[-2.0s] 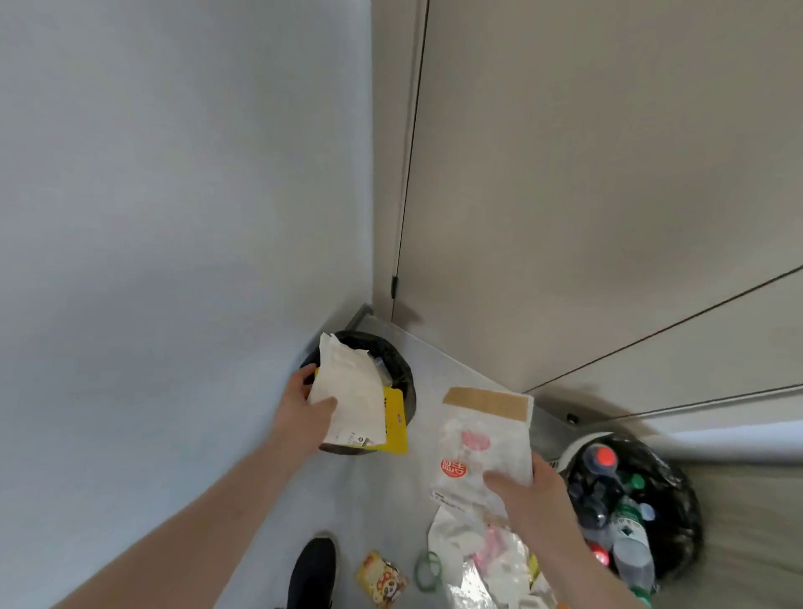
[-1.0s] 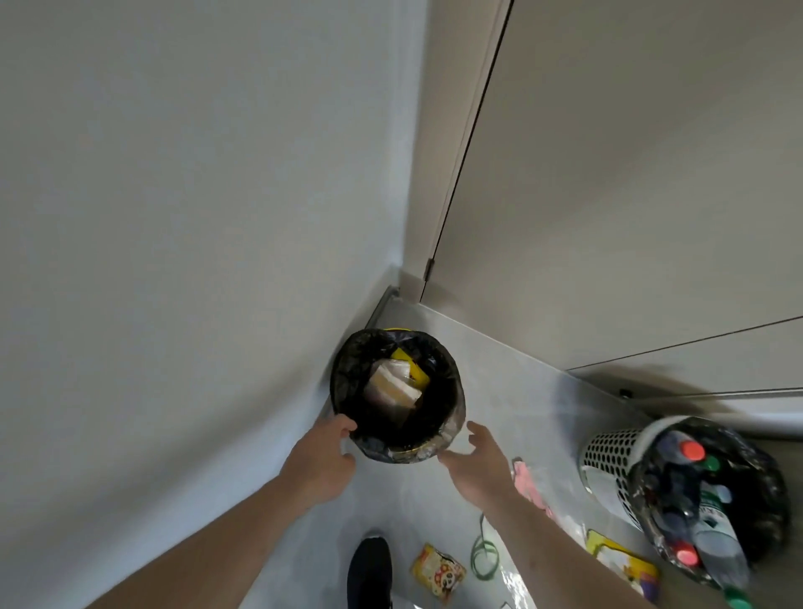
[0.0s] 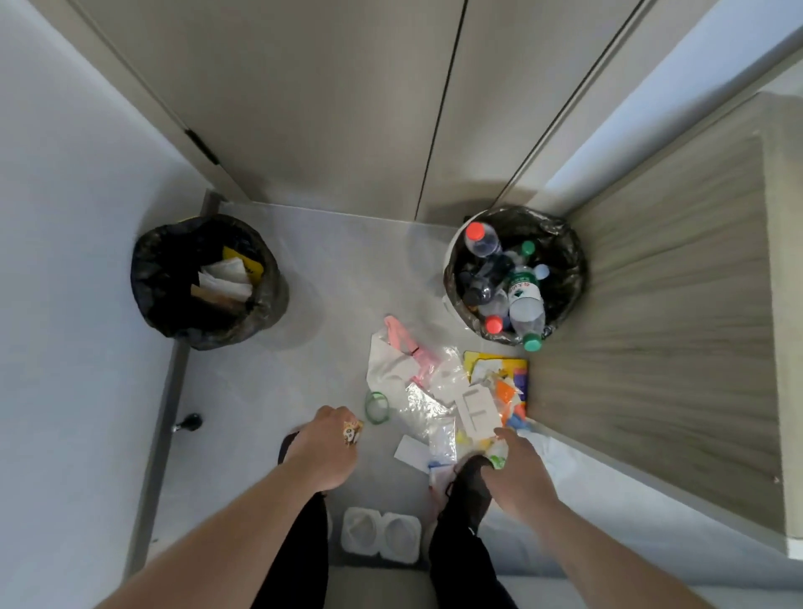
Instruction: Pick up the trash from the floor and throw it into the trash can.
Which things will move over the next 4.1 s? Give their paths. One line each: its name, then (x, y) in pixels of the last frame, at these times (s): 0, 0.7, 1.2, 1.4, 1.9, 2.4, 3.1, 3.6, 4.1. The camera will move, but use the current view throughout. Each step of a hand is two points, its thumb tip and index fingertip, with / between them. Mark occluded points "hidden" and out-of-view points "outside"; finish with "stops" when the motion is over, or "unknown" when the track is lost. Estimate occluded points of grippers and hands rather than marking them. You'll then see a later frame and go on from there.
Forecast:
orange panda snack wrapper: (351, 432) (351, 432) (344, 445) (359, 425) (394, 401) (384, 401) (320, 362) (212, 270) (249, 263)
white two-cup plastic tray: (380, 535) (380, 535) (380, 535) (394, 524) (430, 448) (437, 457) (417, 376) (343, 312) (305, 314)
left hand: (350, 443)/(353, 421) (340, 448)/(344, 417) (333, 428)/(336, 424) (356, 422)/(355, 418) (388, 393)/(392, 389) (381, 392)/(379, 391) (281, 352)/(273, 353) (130, 257)/(123, 244) (91, 356)/(94, 331)
right hand: (489, 469)/(495, 430) (404, 513)/(409, 479) (413, 513)/(408, 507) (421, 506)/(418, 501) (456, 455)/(456, 446) (465, 463)/(467, 455) (443, 387)/(448, 380) (336, 323)/(343, 319) (283, 312)/(294, 310)

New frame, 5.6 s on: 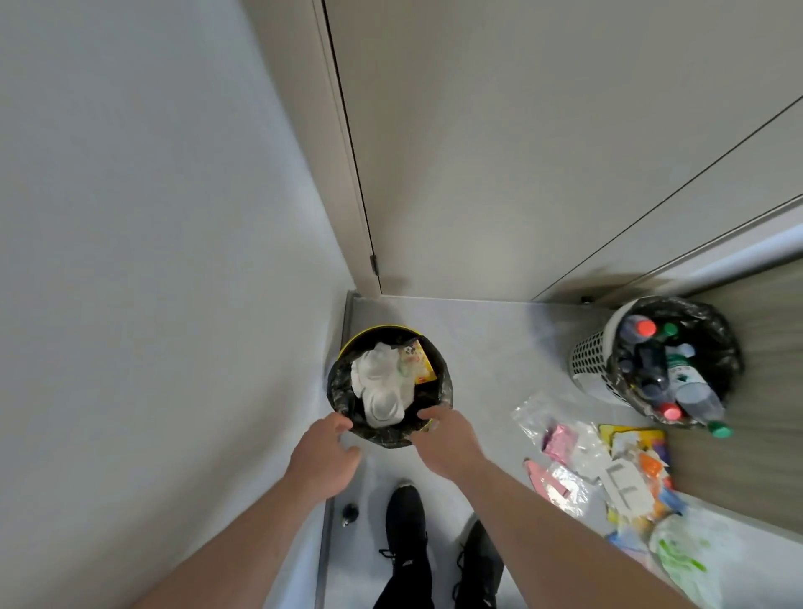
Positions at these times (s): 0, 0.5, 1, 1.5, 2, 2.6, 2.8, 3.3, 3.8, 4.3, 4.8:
clear plastic wrapper with pink strip: (556, 485) (556, 485) (556, 485) (556, 485) (556, 485) (556, 485) (568, 497) (555, 486) (548, 482) (559, 474) (570, 484)
pink and white packaging bundle: (634, 552) (634, 552) (634, 552) (634, 552) (634, 552) (626, 573) (630, 574) (647, 523) (620, 497) (629, 518) (689, 537)
left hand: (353, 446)/(351, 421) (468, 459)/(469, 426) (608, 525)/(602, 486) (672, 565)/(665, 528) (602, 527)/(601, 500) (552, 507)/(568, 466) (551, 506)/(566, 467) (551, 488)/(535, 482) (548, 485)/(510, 475) (548, 465)/(532, 465) (564, 472)/(555, 464)
right hand: (421, 433)/(417, 413) (578, 516)/(582, 468) outside/(726, 570) outside outside/(716, 594) (616, 576)/(653, 570) (622, 568)/(649, 570) (654, 527)/(661, 529) (620, 504)/(646, 484) (633, 517)/(639, 515) (696, 538)/(703, 540)

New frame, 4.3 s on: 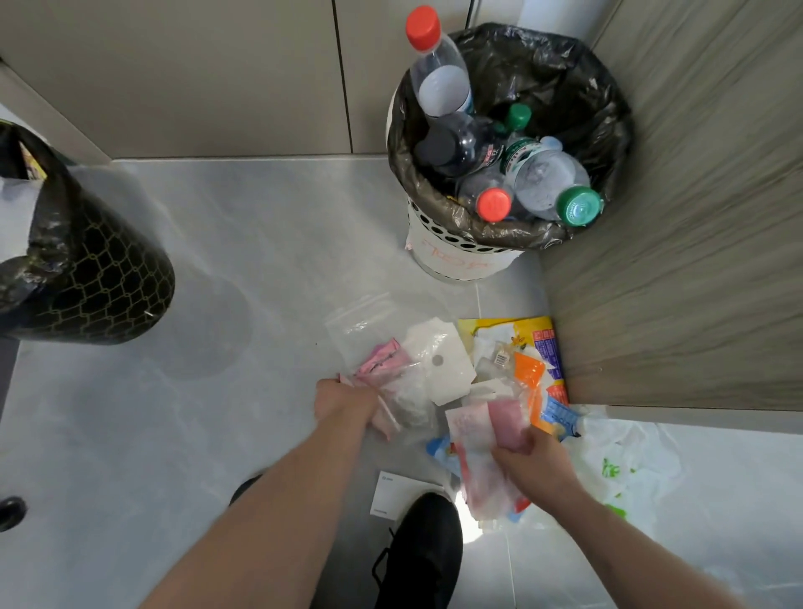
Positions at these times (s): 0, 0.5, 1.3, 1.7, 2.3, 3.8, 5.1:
clear plastic wrapper with pink strip: (391, 402) (350, 377) (263, 332) (267, 351) outside hidden hidden
pink and white packaging bundle: (489, 452) (535, 435) (445, 330) (409, 311) (188, 134) outside outside
left hand: (368, 389)/(347, 392) (321, 368)/(311, 359) (130, 315)/(138, 324) (146, 320)/(136, 320) unknown
right hand: (497, 451)/(508, 446) (564, 457)/(578, 459) (467, 346)/(482, 352) (396, 292)/(421, 304) unknown

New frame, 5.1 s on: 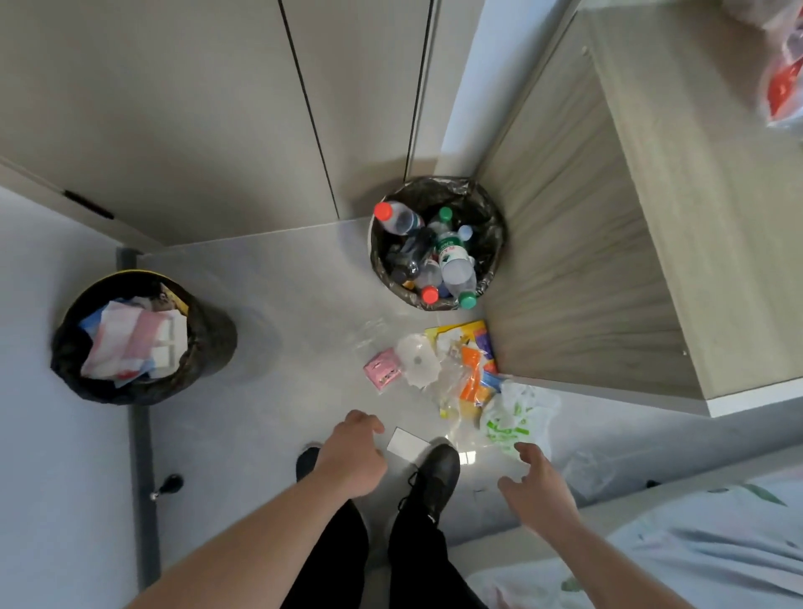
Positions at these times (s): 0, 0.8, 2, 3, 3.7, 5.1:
white card with pink packet in clear bag: (408, 446) (411, 447) (385, 371) (354, 401) (350, 406) (324, 427)
white and green plastic bag with holed card: (518, 417) (515, 436) (487, 426) (499, 418) (500, 438) (459, 418)
left hand: (371, 447)/(382, 427) (385, 442)/(390, 423) (373, 386)/(374, 373) (350, 391)/(340, 379) (341, 408)/(341, 413) (304, 460)/(310, 439)
right hand: (503, 482)/(515, 446) (479, 413)/(479, 387) (457, 392)/(458, 364) (481, 364)/(479, 364) (500, 421)/(502, 421) (471, 426)/(475, 424)

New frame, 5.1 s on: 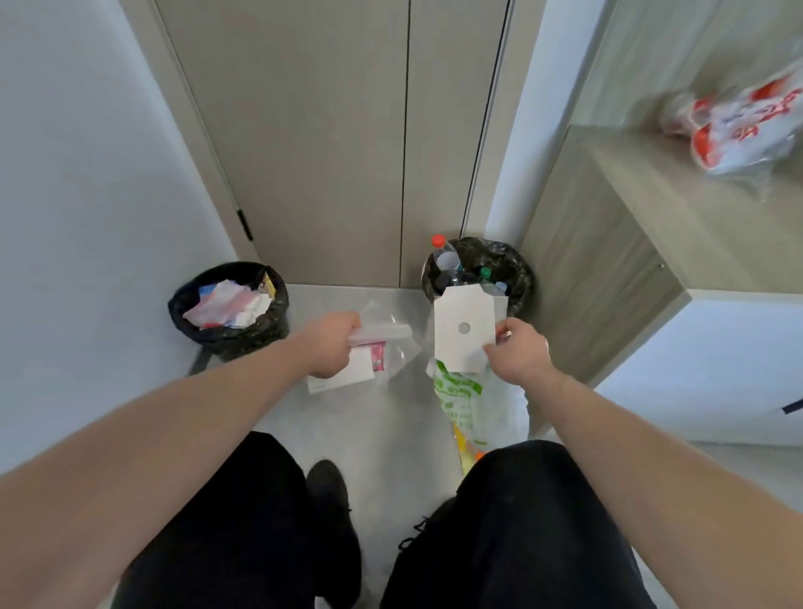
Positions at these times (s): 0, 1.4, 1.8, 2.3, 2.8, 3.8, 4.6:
white card with pink packet in clear bag: (358, 360) (221, 203) (170, 190) (189, 202) (203, 246) (206, 229) (206, 229)
white and green plastic bag with holed card: (479, 383) (334, 250) (282, 233) (255, 233) (236, 268) (239, 303) (233, 303)
left hand: (343, 342)/(351, 332) (204, 246)/(212, 229) (155, 220)/(159, 211) (175, 219)/(178, 217) (182, 270)/(187, 262) (233, 308)/(249, 297) (227, 253)/(245, 255)
right hand: (489, 345)/(492, 343) (349, 222)/(363, 212) (306, 209)/(323, 203) (280, 215)/(300, 210) (266, 249)/(287, 245) (278, 302)/(286, 295) (283, 265)/(306, 264)

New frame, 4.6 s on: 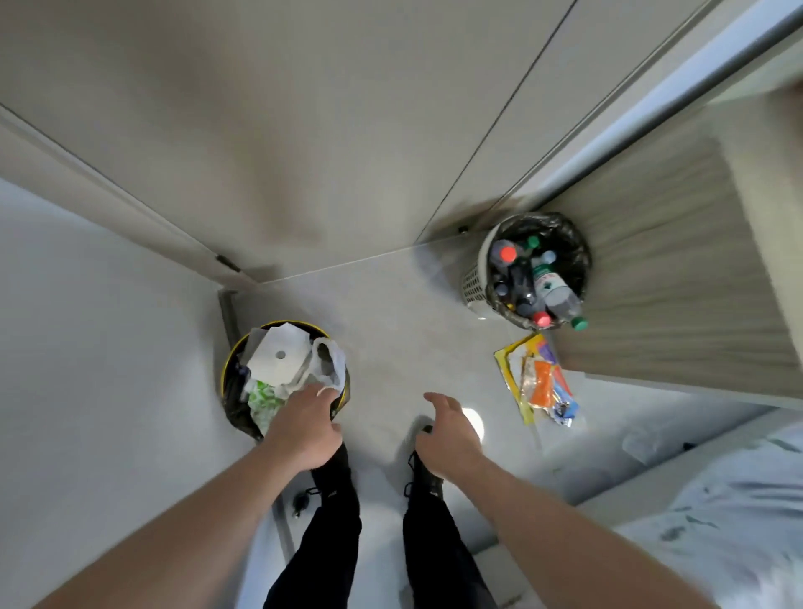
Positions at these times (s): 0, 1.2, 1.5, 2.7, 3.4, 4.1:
blue snack wrapper with clear plastic: (563, 406) (563, 406) (563, 406) (563, 406) (563, 406) (548, 413)
left hand: (335, 420)/(336, 393) (565, 470)/(553, 438) (562, 443)/(549, 414) (553, 433)/(541, 415) (538, 408)/(521, 391) (542, 383)/(535, 381)
right hand: (429, 434)/(426, 395) (664, 502)/(647, 453) (633, 462)/(624, 427) (631, 443)/(629, 437) (583, 419)/(578, 409) (559, 418)/(568, 411)

